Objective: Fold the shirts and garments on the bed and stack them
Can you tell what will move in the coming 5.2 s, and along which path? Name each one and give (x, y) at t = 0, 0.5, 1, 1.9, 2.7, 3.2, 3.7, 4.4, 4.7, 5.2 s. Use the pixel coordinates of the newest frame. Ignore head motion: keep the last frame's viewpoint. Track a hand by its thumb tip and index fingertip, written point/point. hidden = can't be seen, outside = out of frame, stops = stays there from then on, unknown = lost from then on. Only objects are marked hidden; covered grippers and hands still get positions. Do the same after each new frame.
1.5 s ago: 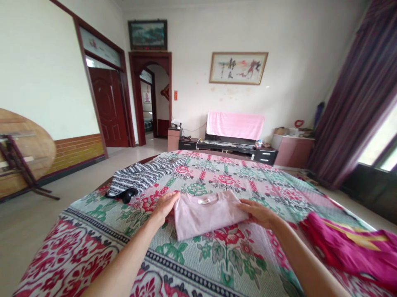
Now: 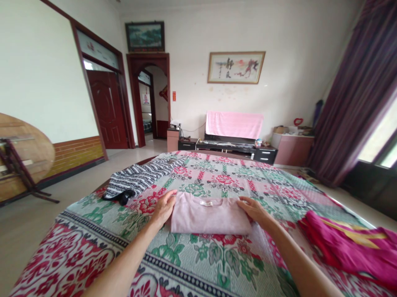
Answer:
left hand: (175, 197)/(177, 192) (179, 200)/(181, 196) (180, 198)/(181, 193) (180, 201)/(184, 195) (181, 202)/(184, 197) (182, 203)/(185, 196) (184, 204)/(186, 198) (178, 202)/(172, 213) (179, 205)/(175, 212) (180, 202)/(175, 211)
right hand: (236, 200)/(236, 200) (235, 200)/(233, 194) (238, 197)/(239, 201) (238, 202)/(239, 200) (238, 216)/(233, 208) (233, 218)/(230, 206) (231, 219)/(229, 207) (243, 210)/(242, 216) (240, 210)/(240, 219) (239, 208)/(238, 212)

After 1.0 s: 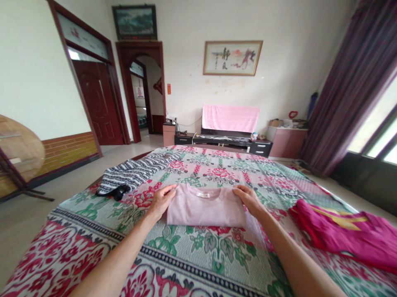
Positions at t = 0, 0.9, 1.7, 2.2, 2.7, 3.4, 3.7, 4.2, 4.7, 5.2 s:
left hand: (175, 192)/(177, 186) (176, 195)/(180, 189) (177, 195)/(180, 190) (178, 196)/(181, 190) (180, 198)/(182, 191) (173, 195)/(168, 206) (175, 198)/(171, 206) (176, 196)/(171, 204) (176, 197)/(172, 204) (191, 193)/(186, 186)
right hand: (233, 189)/(233, 193) (233, 193)/(234, 191) (232, 207)/(228, 200) (227, 209)/(225, 198) (226, 210)/(225, 198) (238, 201)/(237, 207) (235, 201)/(235, 209) (233, 200)/(233, 203) (237, 199)/(234, 195) (249, 197)/(248, 192)

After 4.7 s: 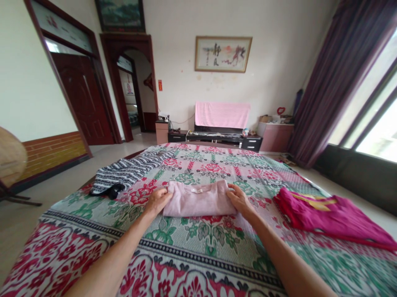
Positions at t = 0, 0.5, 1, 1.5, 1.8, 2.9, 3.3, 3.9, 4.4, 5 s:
light pink shirt: (198, 200) (207, 198) (273, 199) (330, 212) (314, 207) stops
black and white striped sweater: (127, 172) (127, 172) (127, 172) (127, 172) (127, 172) (133, 168) (133, 168) (190, 188) (187, 192) (190, 191)
left hand: (171, 193)/(167, 199) (185, 188)/(180, 182) (250, 191)/(250, 187) (304, 216)/(303, 194) (244, 208)/(251, 205) (121, 189)/(111, 179) (109, 181)/(103, 182) (201, 204)/(205, 204) (165, 187)/(165, 178) (157, 183)/(159, 183)
right hand: (228, 191)/(225, 187) (239, 188)/(238, 184) (318, 194)/(312, 191) (385, 202)/(374, 195) (296, 198)/(285, 191) (222, 198)/(216, 199) (222, 199)/(217, 199) (224, 192)/(222, 190) (209, 199)/(207, 193) (213, 205)/(208, 186)

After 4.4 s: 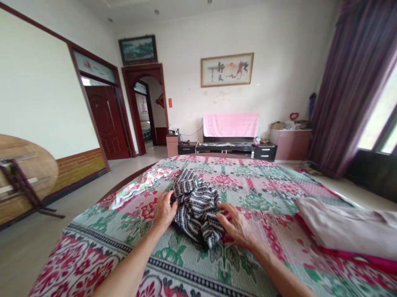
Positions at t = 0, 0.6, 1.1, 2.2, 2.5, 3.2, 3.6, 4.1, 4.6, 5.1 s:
black and white striped sweater: (197, 206) (198, 205) (208, 203) (209, 210) (205, 211) (202, 213) (199, 213) (195, 217) (203, 212) (206, 197)
left hand: (174, 201)/(174, 192) (167, 197)/(169, 197) unknown
right hand: (220, 215)/(218, 209) (225, 222)/(219, 200) (255, 195)/(252, 188) (242, 193)/(241, 196) unknown

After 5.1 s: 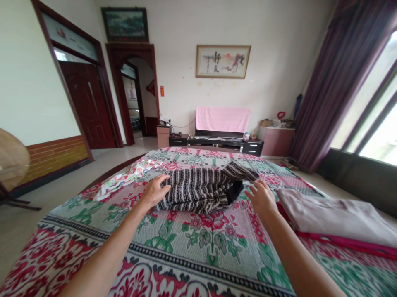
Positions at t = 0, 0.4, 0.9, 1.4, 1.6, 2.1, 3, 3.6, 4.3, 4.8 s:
black and white striped sweater: (198, 188) (198, 194) (197, 197) (207, 194) (207, 196) (203, 197) (190, 201) (187, 199) (190, 201) (193, 199)
left hand: (169, 185)/(171, 177) (169, 202)/(171, 196) (155, 182)/(157, 181) (161, 170)/(161, 160) (168, 195)/(172, 187) (202, 214)/(204, 214) (156, 178)/(157, 179) unknown
right hand: (252, 179)/(254, 177) (230, 194)/(226, 188) (233, 224)/(230, 230) (247, 177)/(240, 171) (247, 179)/(240, 172) (240, 179)/(235, 176) (237, 199)/(228, 191) (237, 196)/(232, 193) (252, 201)/(245, 202) (250, 214)/(251, 214)

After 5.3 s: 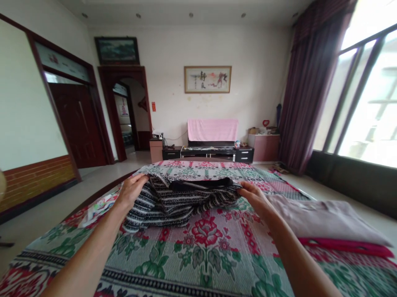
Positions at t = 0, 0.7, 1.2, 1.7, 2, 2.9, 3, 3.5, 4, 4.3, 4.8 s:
black and white striped sweater: (180, 200) (190, 195) (206, 233) (207, 228) (207, 216) (198, 214) stops
left hand: (149, 177)/(150, 176) (173, 180)/(176, 182) (168, 210)/(171, 210) (149, 219)/(157, 211) (147, 203)/(152, 199) (179, 229)/(177, 224) (178, 237)/(181, 226) (167, 206)/(171, 200) (178, 222)/(175, 215) (180, 220)/(175, 215) (174, 215)/(175, 217)
right hand: (237, 189)/(235, 189) (239, 175)/(238, 176) (240, 189)/(238, 188) (191, 282)/(174, 264) (215, 235)/(202, 241) (239, 208)/(231, 198) (238, 209)/(231, 199) (237, 208)/(231, 202) stops

